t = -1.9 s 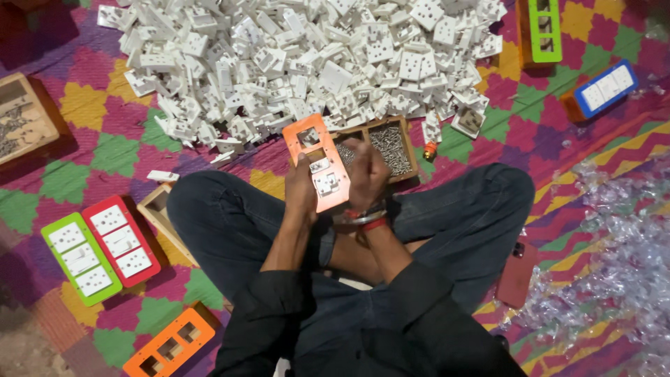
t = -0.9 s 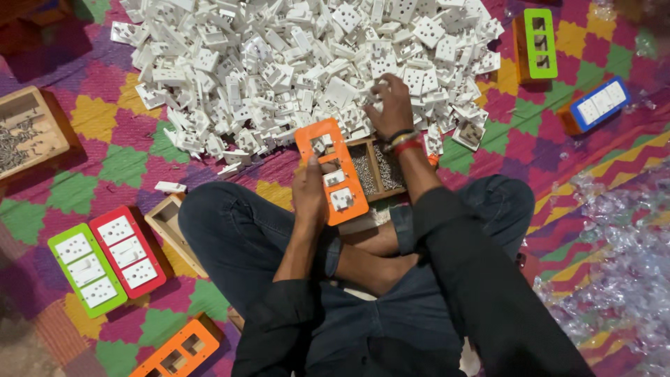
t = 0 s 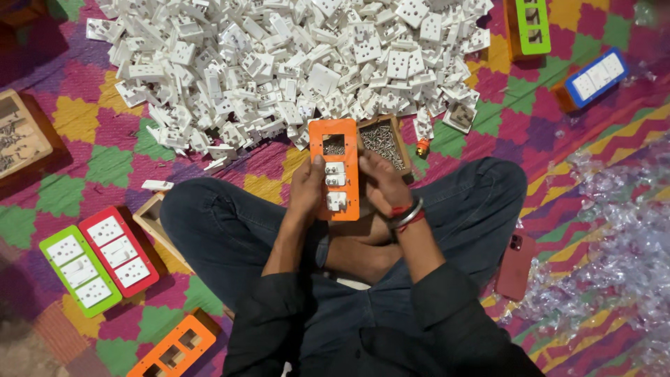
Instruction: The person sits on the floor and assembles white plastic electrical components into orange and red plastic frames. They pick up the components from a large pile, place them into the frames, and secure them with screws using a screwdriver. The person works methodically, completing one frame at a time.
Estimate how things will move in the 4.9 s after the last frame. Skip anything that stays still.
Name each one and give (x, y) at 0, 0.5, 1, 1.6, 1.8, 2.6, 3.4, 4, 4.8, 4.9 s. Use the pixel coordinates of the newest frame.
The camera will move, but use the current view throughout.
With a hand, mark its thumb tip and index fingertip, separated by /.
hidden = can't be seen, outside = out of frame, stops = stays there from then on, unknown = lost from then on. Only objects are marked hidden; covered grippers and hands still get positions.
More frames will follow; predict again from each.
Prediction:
orange plastic switchboard frame: (335, 170) (319, 160) (330, 166) (335, 169) (331, 168) (313, 163) (325, 170) (320, 170) (329, 176) (329, 174)
small white switch module: (335, 168) (319, 159) (330, 167) (334, 168) (331, 167) (313, 160) (328, 167) stops
left hand: (318, 157)/(331, 156) (304, 155)/(316, 153) (314, 157)/(326, 152) (317, 158)/(332, 156) (315, 154)/(328, 155) (297, 151)/(311, 149) (317, 154)/(320, 158) (313, 156)/(315, 160) (318, 155)/(323, 159) (316, 154)/(325, 157)
right hand: (361, 162)/(355, 151) (383, 149)/(383, 143) (356, 161)/(348, 156) (354, 163)/(345, 158) (358, 164)/(345, 162) (342, 164)/(340, 163) (340, 165)/(339, 165) (342, 167)/(340, 157) (349, 159)/(348, 156) (353, 158)/(352, 157)

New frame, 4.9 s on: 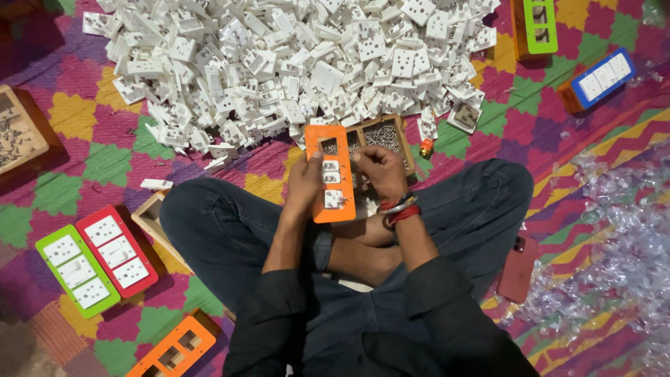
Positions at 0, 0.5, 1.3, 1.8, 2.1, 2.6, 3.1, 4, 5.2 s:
orange plastic switchboard frame: (331, 173) (333, 159) (340, 167) (340, 164) (338, 161) (341, 160) (346, 161) (335, 156) (328, 168)
small white switch module: (331, 167) (336, 165) (343, 163) (342, 159) (341, 157) (343, 157) (348, 158) (334, 148) (327, 164)
left hand: (318, 153)/(327, 156) (332, 151)/(328, 156) (335, 149)/(332, 150) (331, 144)/(331, 146) (330, 143)/(328, 141) (334, 144)/(330, 141) (341, 143)/(337, 144) (318, 139)/(331, 137) (301, 136)/(315, 133)
right hand: (356, 157)/(355, 156) (357, 160)/(357, 159) (356, 160)/(353, 158) (356, 157)/(356, 153) (354, 161)/(351, 154) (361, 155)/(359, 153) (359, 156)/(355, 154) (356, 145)/(361, 136) (358, 117)/(358, 110)

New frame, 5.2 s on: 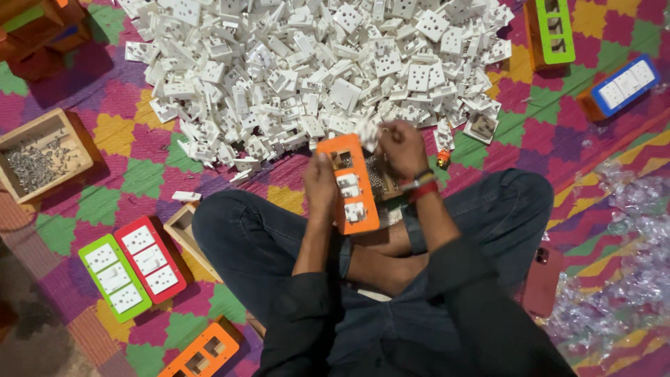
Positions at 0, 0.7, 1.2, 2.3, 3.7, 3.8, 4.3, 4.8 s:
orange plastic switchboard frame: (349, 184) (357, 193) (358, 193) (361, 191) (348, 195) (350, 196) (353, 200) (359, 204)
small white switch module: (348, 180) (357, 190) (358, 190) (362, 189) (350, 191) (352, 192) (355, 196) (360, 199)
white square socket module: (373, 134) (357, 169) (356, 170) (360, 169) (350, 170) (351, 172) (357, 176) (359, 178)
left hand: (324, 155)/(336, 151) (342, 160)/(352, 167) (342, 160)/(354, 166) (345, 159)/(353, 169) (337, 157)/(346, 155) (340, 157)/(348, 155) (347, 160)/(349, 158) (348, 164)/(359, 165)
right hand: (377, 135)/(377, 128) (401, 167)/(404, 164) (387, 169)/(385, 162) (387, 168)/(402, 142) (372, 171)/(373, 166) (371, 174)/(371, 170) (370, 173)/(368, 171) (372, 184)/(373, 177)

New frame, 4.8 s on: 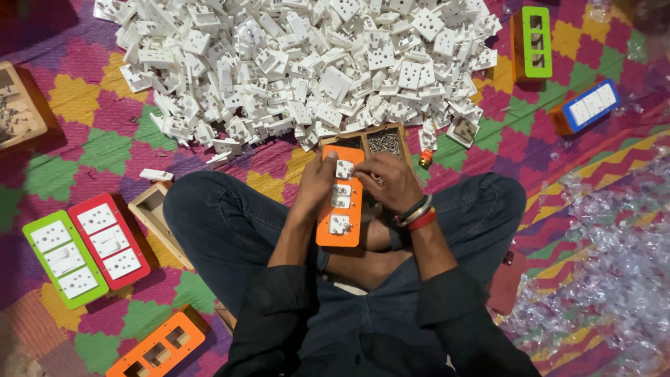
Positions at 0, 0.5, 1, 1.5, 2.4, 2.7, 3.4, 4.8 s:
orange plastic switchboard frame: (341, 196) (345, 196) (346, 203) (344, 196) (339, 192) (340, 194) (337, 205) (356, 126)
small white switch module: (342, 191) (346, 189) (347, 197) (346, 191) (341, 186) (343, 190) (341, 199) (358, 123)
white square socket module: (343, 170) (345, 169) (353, 176) (349, 170) (343, 166) (348, 171) (350, 179) (373, 113)
left hand: (333, 154)/(344, 157) (333, 153)/(349, 156) (342, 159)/(355, 164) (339, 153)/(349, 150) (332, 150)/(337, 149) (338, 153)/(338, 150) (344, 160)/(353, 166) (337, 151)/(322, 134)
right hand: (356, 176)/(358, 169) (353, 175)/(355, 162) (366, 185)/(370, 176) (360, 176)/(369, 166) (359, 164)/(356, 164) (360, 167)/(359, 167) (358, 189)/(365, 179) (398, 159)/(390, 156)

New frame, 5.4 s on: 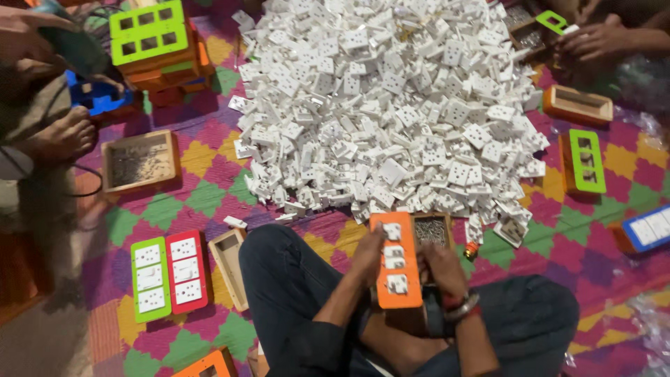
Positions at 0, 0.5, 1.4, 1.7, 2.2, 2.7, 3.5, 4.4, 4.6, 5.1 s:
orange plastic switchboard frame: (395, 259) (386, 258) (385, 262) (386, 266) (391, 272) (388, 266) (376, 252) (372, 256) (374, 260) (374, 262)
small white switch module: (394, 252) (385, 252) (384, 258) (387, 262) (392, 266) (389, 261) (374, 244) (372, 249) (376, 253) (378, 257)
white square socket module: (392, 231) (384, 233) (387, 237) (389, 242) (396, 246) (391, 239) (370, 223) (371, 229) (377, 233) (382, 238)
left hand: (378, 224)/(393, 229) (370, 219)/(384, 232) (374, 219)/(389, 228) (378, 221)/(391, 228) (385, 225)/(396, 241) (380, 223)/(391, 237) (359, 216)/(373, 213) (359, 216)/(369, 215) (366, 218)/(373, 220) (373, 221)/(367, 221)
right hand: (421, 246)/(414, 251) (437, 242)/(439, 237) (407, 237)/(395, 229) (409, 242)/(398, 235) (408, 245)/(404, 234) (420, 244)/(406, 239) (373, 247)/(374, 237) (384, 238)/(385, 232) (402, 234)/(401, 232) (391, 238)/(391, 236)

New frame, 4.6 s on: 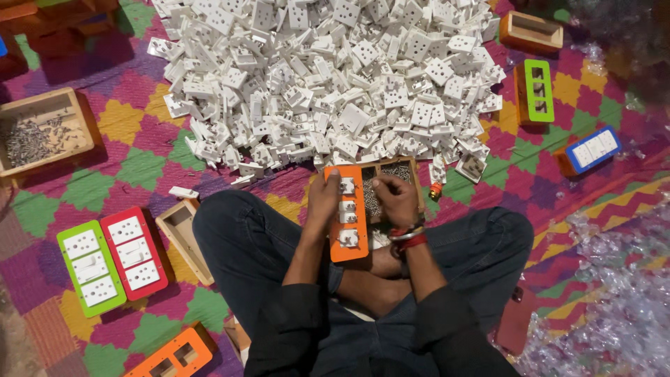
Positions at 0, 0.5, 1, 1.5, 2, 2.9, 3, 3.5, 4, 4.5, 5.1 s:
orange plastic switchboard frame: (347, 213) (347, 215) (353, 223) (353, 211) (339, 188) (347, 185) (346, 185) (356, 191) (356, 189) (362, 194) (339, 181)
small white switch module: (348, 206) (350, 210) (355, 216) (349, 203) (330, 180) (346, 182) (346, 182) (356, 188) (357, 186) (364, 191) (337, 176)
white square socket module: (347, 185) (352, 190) (357, 195) (345, 183) (320, 168) (339, 162) (339, 162) (354, 167) (355, 166) (367, 170) (329, 156)
left hand: (335, 171)/(341, 172) (342, 174)/(335, 174) (348, 180)/(357, 181) (330, 171)/(341, 171) (307, 168)/(328, 163) (328, 168)/(340, 167) (327, 168)/(340, 167) (340, 168)/(356, 174) (343, 170)/(353, 177) (353, 172)/(366, 181) (319, 164)/(336, 164)
right hand: (372, 183)/(370, 181) (362, 189)/(361, 186) (369, 201)/(371, 194) (364, 180)/(368, 164) (403, 182)/(405, 178) (404, 181)/(406, 181) (404, 182)/(404, 181) (389, 184)/(382, 186) (386, 184)/(368, 184) (386, 186)/(372, 184) (353, 183)/(352, 182)

